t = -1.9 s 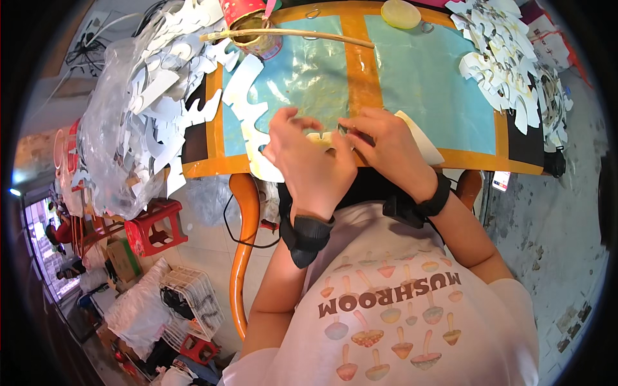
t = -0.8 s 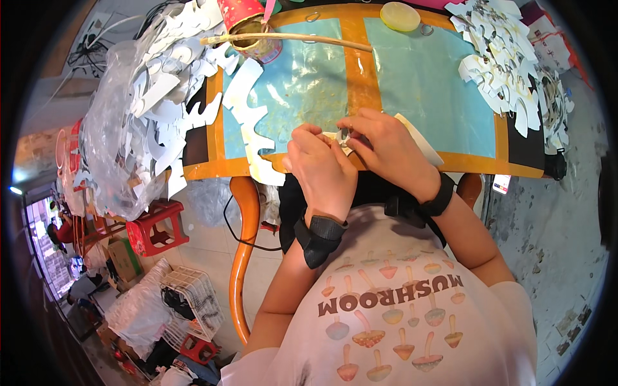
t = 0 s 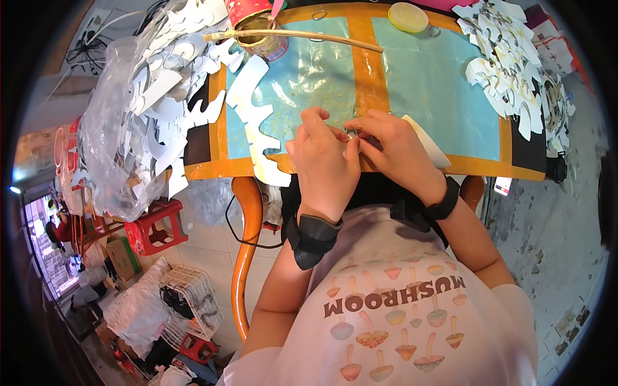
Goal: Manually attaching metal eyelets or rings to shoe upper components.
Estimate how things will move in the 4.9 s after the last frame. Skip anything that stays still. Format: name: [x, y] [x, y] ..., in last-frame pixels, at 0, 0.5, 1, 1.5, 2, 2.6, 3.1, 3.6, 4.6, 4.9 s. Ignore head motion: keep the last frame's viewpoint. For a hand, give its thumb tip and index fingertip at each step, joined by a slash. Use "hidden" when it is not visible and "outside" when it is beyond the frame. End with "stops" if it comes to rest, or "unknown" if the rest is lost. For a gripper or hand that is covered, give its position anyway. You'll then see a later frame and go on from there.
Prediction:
left hand: [348, 142]/[327, 113] [343, 138]/[333, 114] [341, 153]/[317, 129] [341, 138]/[322, 112] [340, 147]/[321, 123] [331, 158]/[303, 131] [339, 169]/[320, 140] [337, 159]/[322, 127] [346, 148]/[351, 144] [346, 146]/[349, 144]
right hand: [360, 143]/[353, 131] [362, 140]/[353, 131] [357, 140]/[354, 131] [359, 141]/[355, 130] [366, 141]/[355, 129] [370, 152]/[355, 143] [371, 150]/[354, 140] [370, 153]/[354, 147] [376, 148]/[370, 130] [370, 154]/[365, 135]

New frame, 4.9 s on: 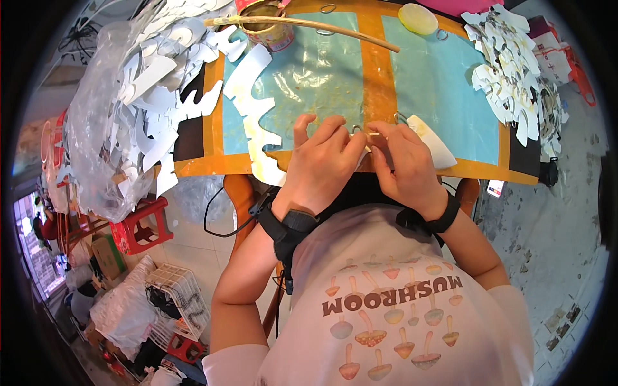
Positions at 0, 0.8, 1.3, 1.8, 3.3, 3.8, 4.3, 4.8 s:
white notched shoe upper strip: [377, 146] [374, 147] [372, 147] [371, 146] [373, 147] [365, 148] [393, 185] [407, 195]
left hand: [350, 145]/[354, 144] [344, 138]/[353, 138] [341, 145]/[353, 139] [334, 151]/[349, 147] [331, 173]/[354, 155] [328, 177]/[350, 153] [382, 173]/[388, 166] [389, 197]/[392, 166]
right hand: [375, 154]/[371, 135] [369, 144]/[372, 137] [374, 144]/[373, 136] [378, 150]/[371, 141] [389, 165]/[371, 149] [363, 135]/[365, 126] [402, 162]/[406, 161] [419, 162]/[408, 180]

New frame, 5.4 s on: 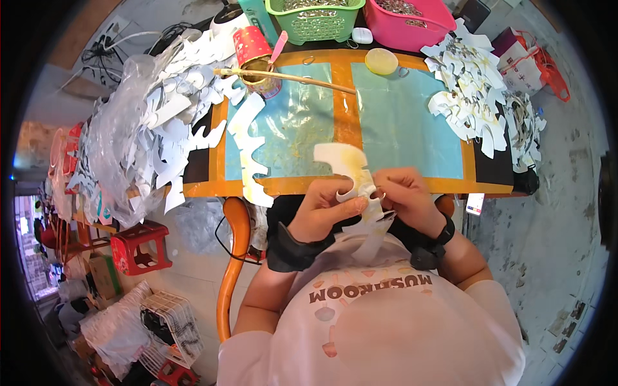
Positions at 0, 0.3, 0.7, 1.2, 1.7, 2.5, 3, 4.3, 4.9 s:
white notched shoe upper strip: [369, 201] [364, 189] [375, 180] [369, 186] [371, 188] [367, 197] [366, 200] [363, 172] [378, 164]
metal D-ring: [379, 194] [378, 196] [378, 200] [378, 204] [379, 207] [377, 211] hidden hidden [359, 152]
left hand: [363, 202]/[369, 200] [367, 202]/[365, 190] [374, 190]/[375, 192] [368, 204]/[355, 208] [365, 209]/[351, 207] [361, 195]/[374, 201] [358, 198]/[358, 207] [341, 156]/[339, 153] [336, 160]/[329, 158]
right hand: [386, 176]/[378, 195] [369, 179]/[364, 174] [382, 155]/[374, 173] [368, 194]/[379, 181] [372, 156]/[366, 178] [377, 190]/[364, 202] [370, 189]/[363, 202] [375, 184]/[382, 176] [377, 93]/[376, 85]

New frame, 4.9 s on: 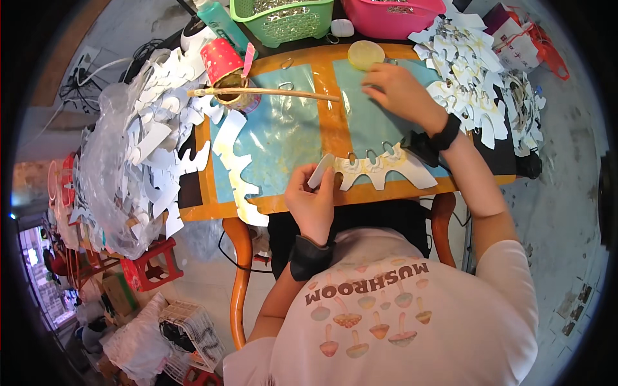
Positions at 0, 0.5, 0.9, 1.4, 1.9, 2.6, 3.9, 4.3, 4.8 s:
white notched shoe upper strip: [373, 168] [372, 168] [371, 167] [364, 170] [359, 169] [358, 169] [353, 179] stops
metal D-ring: [351, 157] [351, 157] [350, 157] [349, 155] hidden hidden hidden [344, 176] hidden
metal D-ring: [286, 86] [299, 85] [369, 97] [359, 153] [335, 159] [333, 160] [319, 188] [326, 185] [326, 186]
left hand: [328, 168]/[321, 167] [326, 169]/[321, 163] [328, 169]/[319, 160] [326, 166]/[327, 160] [321, 164]/[317, 157] [323, 166]/[316, 158] [324, 195]/[320, 176] [324, 196]/[329, 190] [322, 199]/[327, 193]
right hand: [366, 90]/[364, 81] [306, 93]/[307, 86] [368, 100]/[362, 94] [361, 153]/[355, 144] [341, 159]/[337, 150] [338, 161]/[338, 154] [337, 194]/[335, 188] [351, 198]/[340, 192] [347, 197]/[336, 188]

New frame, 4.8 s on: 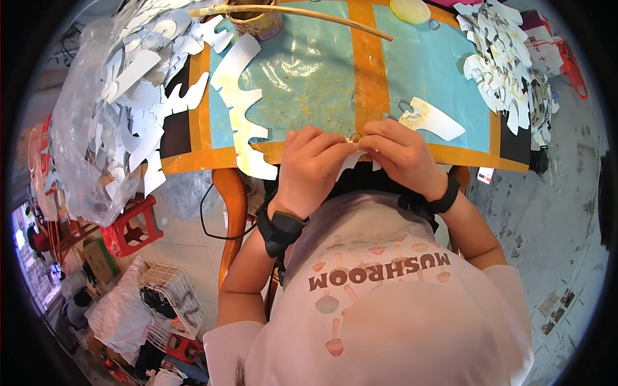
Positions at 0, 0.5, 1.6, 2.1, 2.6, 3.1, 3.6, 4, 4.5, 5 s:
left hand: [343, 153]/[351, 147] [317, 146]/[340, 140] [341, 148]/[349, 136] [336, 149]/[343, 137] [338, 159]/[348, 139] [346, 157]/[355, 147] [348, 164]/[355, 147] [347, 168]/[360, 147] [343, 167]/[350, 143] [339, 171]/[351, 151]
right hand: [372, 154]/[363, 142] [364, 154]/[356, 139] [364, 158]/[358, 143] [367, 158]/[359, 144] [365, 149]/[358, 135] [375, 158]/[366, 140] [375, 157]/[367, 148] [372, 146]/[374, 140] [367, 141]/[374, 140] [370, 139]/[375, 120]

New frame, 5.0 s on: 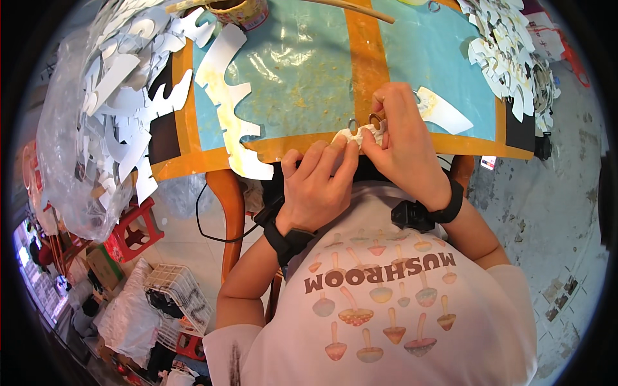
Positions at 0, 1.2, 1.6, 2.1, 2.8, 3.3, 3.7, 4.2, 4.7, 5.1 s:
left hand: [340, 165]/[351, 143] [343, 162]/[348, 140] [342, 158]/[352, 135] [348, 143]/[356, 116] [350, 143]/[360, 124] [347, 143]/[358, 121] [347, 143]/[357, 120] [345, 150]/[354, 124] [346, 133]/[349, 131] [333, 149]/[342, 145]
right hand: [371, 130]/[376, 109] [374, 133]/[382, 128] [368, 134]/[374, 128] [370, 138]/[376, 133] [369, 137]/[377, 133] [372, 139]/[364, 118] [372, 140]/[364, 119] [380, 145]/[369, 116] [369, 141]/[364, 129] [371, 142]/[363, 132]

